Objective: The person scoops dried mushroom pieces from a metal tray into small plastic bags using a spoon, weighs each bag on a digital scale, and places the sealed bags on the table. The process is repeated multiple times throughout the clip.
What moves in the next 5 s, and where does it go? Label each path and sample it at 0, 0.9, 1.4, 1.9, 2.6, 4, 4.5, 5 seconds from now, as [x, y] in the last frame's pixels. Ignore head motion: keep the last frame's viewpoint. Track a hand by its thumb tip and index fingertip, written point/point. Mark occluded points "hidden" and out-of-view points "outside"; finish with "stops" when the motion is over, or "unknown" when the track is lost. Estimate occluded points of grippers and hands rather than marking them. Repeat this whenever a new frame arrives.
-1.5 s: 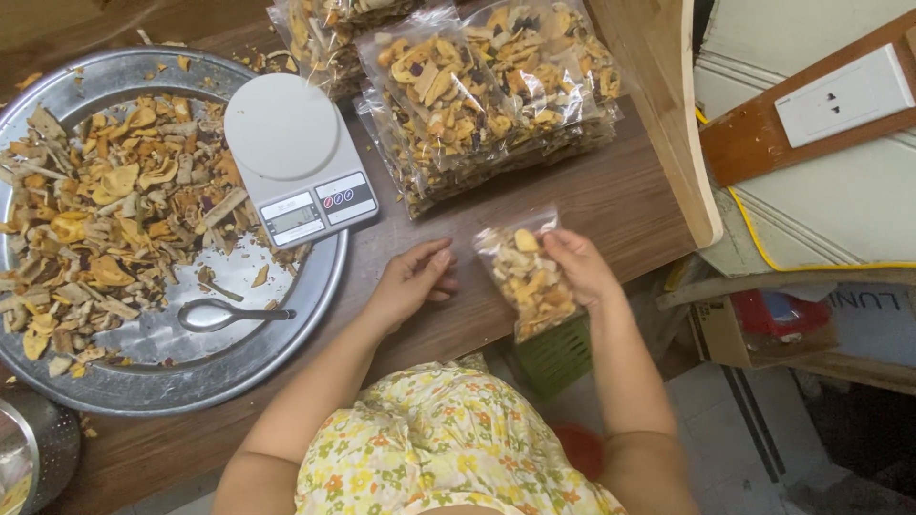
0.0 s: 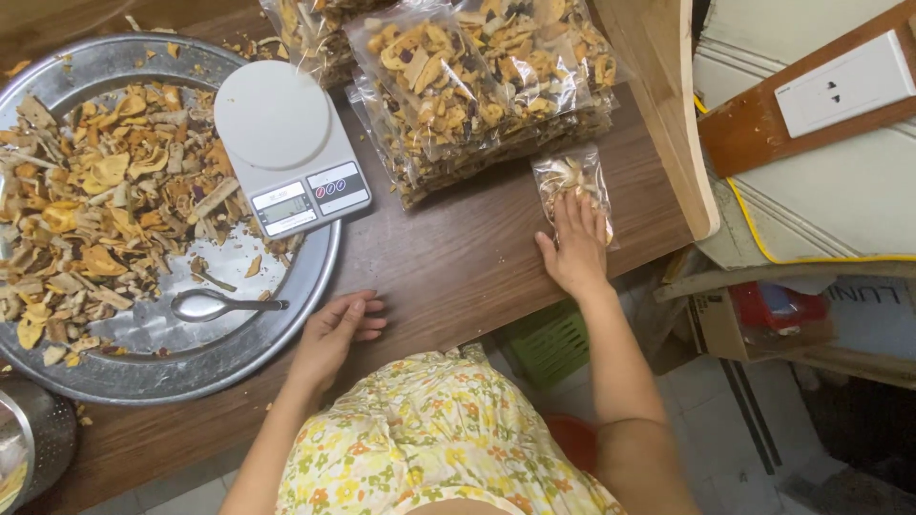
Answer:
left hand: [357, 300]/[371, 292] [356, 304]/[366, 292] [360, 302]/[371, 290] [358, 307]/[369, 297] [86, 424]/[72, 426] unknown
right hand: [538, 236]/[559, 198] [523, 203]/[554, 163] [528, 182]/[550, 158] [532, 224]/[570, 187] [314, 325]/[310, 280] [350, 315]/[341, 291] [310, 337]/[295, 308] [322, 326]/[303, 306]

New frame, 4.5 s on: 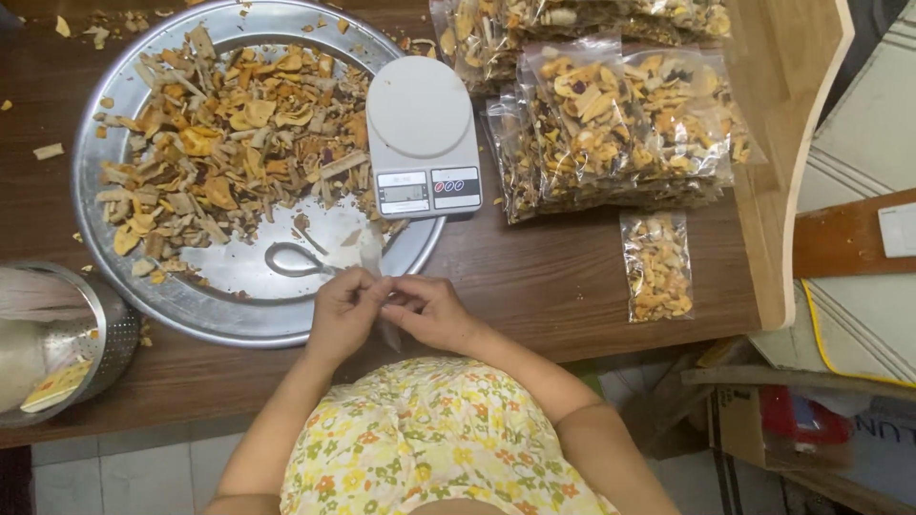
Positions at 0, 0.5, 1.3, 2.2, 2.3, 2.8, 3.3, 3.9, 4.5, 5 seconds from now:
small clear zip bag: [379, 286] [367, 300] [310, 331] [247, 324] [243, 326] [247, 294] [264, 245] [245, 251] [258, 255] [278, 232]
metal spoon: [311, 265] [311, 265] [311, 265] [272, 254] [277, 255] [298, 181] [308, 199] [359, 209] [335, 178] [315, 203]
left hand: [385, 281]/[376, 301] [373, 305]/[360, 324] [380, 345]/[323, 267] [311, 318]/[203, 262] [305, 320]/[193, 265] [298, 296]/[189, 243] [307, 245]/[198, 185] [296, 240]/[149, 208] [303, 252]/[182, 207] [316, 225]/[197, 174]
right hand: [384, 310]/[379, 279] [395, 304]/[385, 280] [377, 304]/[370, 303] [305, 248]/[300, 244] [307, 234]/[307, 235] [317, 181]/[316, 179] [337, 200]/[331, 196] [378, 202]/[379, 200] [353, 172]/[351, 168] [344, 216]/[335, 212]

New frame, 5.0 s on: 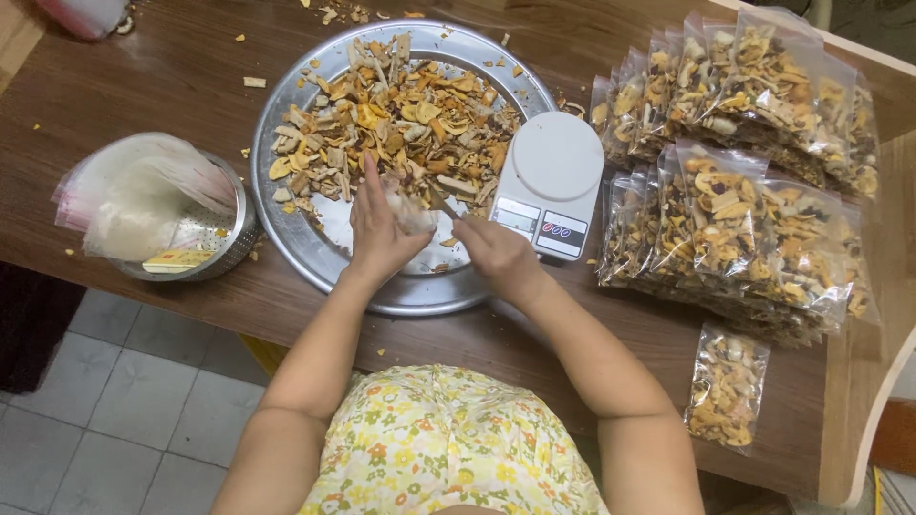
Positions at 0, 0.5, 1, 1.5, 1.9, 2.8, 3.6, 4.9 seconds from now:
small clear zip bag: [398, 222] [356, 224] [360, 232] [404, 211] [399, 215] [411, 204] [346, 211] [376, 189]
metal spoon: [448, 209] [444, 229] [439, 178] [444, 199] [471, 231] [443, 209] [462, 230] [447, 172]
left hand: [427, 229]/[365, 153] [395, 236]/[300, 165] [396, 237]/[316, 166] [429, 218]/[378, 140] [411, 229]/[372, 151] [434, 221]/[381, 143] [368, 221]/[280, 136] [398, 196]/[313, 121]
right hand: [461, 228]/[455, 222] [464, 218]/[465, 222] [464, 173]/[461, 171] [475, 224]/[465, 217] [493, 220]/[493, 223] [466, 225]/[460, 221] [484, 208]/[485, 216] [471, 188]/[467, 185]

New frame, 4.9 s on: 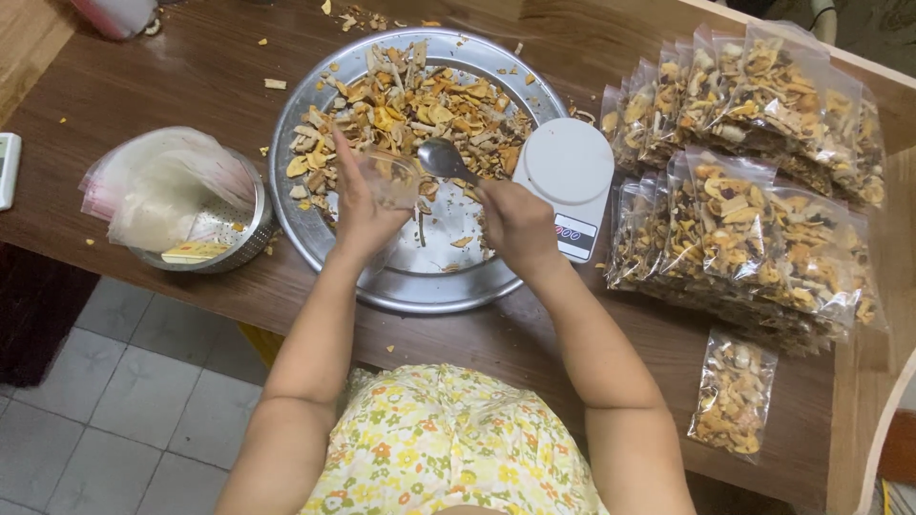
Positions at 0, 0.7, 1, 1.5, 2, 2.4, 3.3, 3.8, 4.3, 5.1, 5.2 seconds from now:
small clear zip bag: [386, 189] [361, 197] [386, 200] [398, 192] [369, 223] [375, 220] [358, 196] [326, 210] [360, 200] [381, 190] [370, 189]
metal spoon: [461, 170] [438, 182] [459, 169] [462, 174] [456, 201] [453, 184] [455, 199] [418, 193] [447, 179] [456, 231] [450, 242]
left hand: [407, 198]/[331, 121] [377, 211]/[321, 124] [396, 211]/[364, 127] [414, 204]/[353, 121] [373, 244]/[343, 146] [390, 232]/[344, 148] [383, 203]/[297, 129] [342, 234]/[283, 143] [375, 221]/[320, 122] [388, 185]/[341, 106] [373, 179]/[338, 100]
right hand: [480, 190]/[476, 188] [461, 185]/[459, 184] [482, 180]/[478, 177] [486, 199]/[481, 194] [479, 197]/[476, 201] [474, 182]/[472, 179] [490, 216]/[487, 213] [438, 201]/[438, 199] [473, 194]/[470, 191] [482, 255]/[481, 251] [469, 264]/[467, 260]

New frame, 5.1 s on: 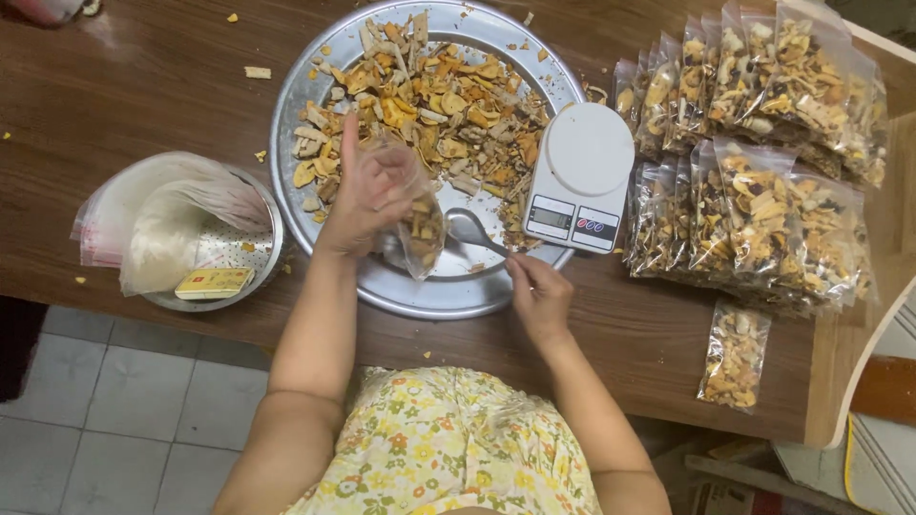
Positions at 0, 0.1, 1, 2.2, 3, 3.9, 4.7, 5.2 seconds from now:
small clear zip bag: [408, 207] [398, 210] [362, 218] [454, 233] [583, 160] [572, 162] [494, 284] [491, 290]
metal spoon: [484, 240] [476, 249] [456, 181] [508, 274] [510, 233] stops
left hand: [420, 207]/[352, 114] [408, 207]/[349, 108] [379, 239]/[310, 147] [467, 254]/[418, 173] [494, 278]/[448, 203] [489, 264]/[455, 198] [488, 284]/[477, 217] [495, 260]/[509, 262]
right hand: [510, 261]/[510, 258] [496, 269]/[494, 265] [487, 193]/[485, 189] [498, 271]/[509, 250] [612, 185]/[618, 174] [604, 246]/[608, 237] [557, 282]/[549, 280] [528, 277]/[559, 217]

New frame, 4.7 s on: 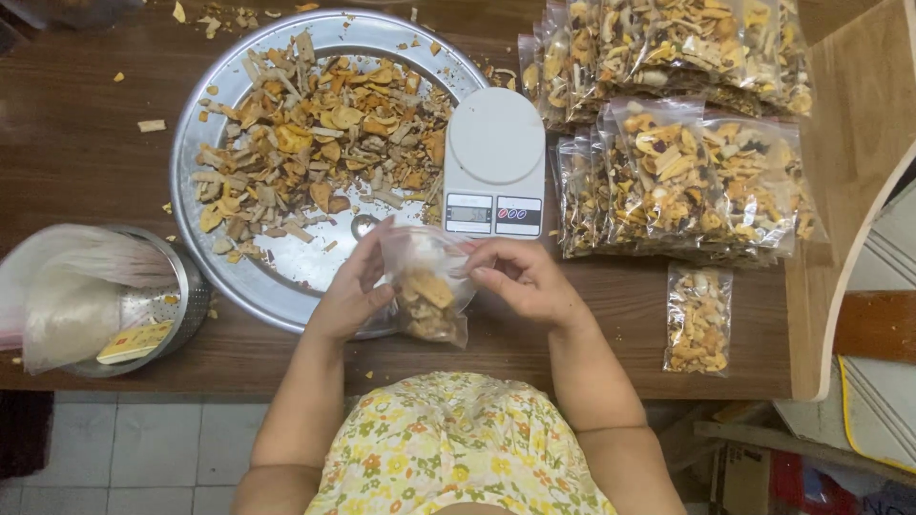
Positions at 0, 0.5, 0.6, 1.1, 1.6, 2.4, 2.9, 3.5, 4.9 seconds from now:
small clear zip bag: [426, 283] [428, 289] [427, 289] [427, 293] [434, 291] [423, 274] [457, 293] [453, 282] [465, 312]
left hand: [398, 290]/[390, 219] [406, 263]/[426, 262] [414, 264]/[430, 262] [408, 251]/[425, 249] [402, 248]/[418, 264] [359, 258]/[396, 249] [400, 270]/[415, 256] [393, 275]/[406, 259] [421, 279]/[433, 275]
right hand: [477, 275]/[467, 274] [449, 273]/[475, 203] [443, 263]/[469, 205] [447, 253]/[460, 228] [461, 238]/[466, 235] [442, 280]/[428, 274] [501, 288]/[492, 267] [473, 283]/[486, 245] [491, 307]/[504, 290]

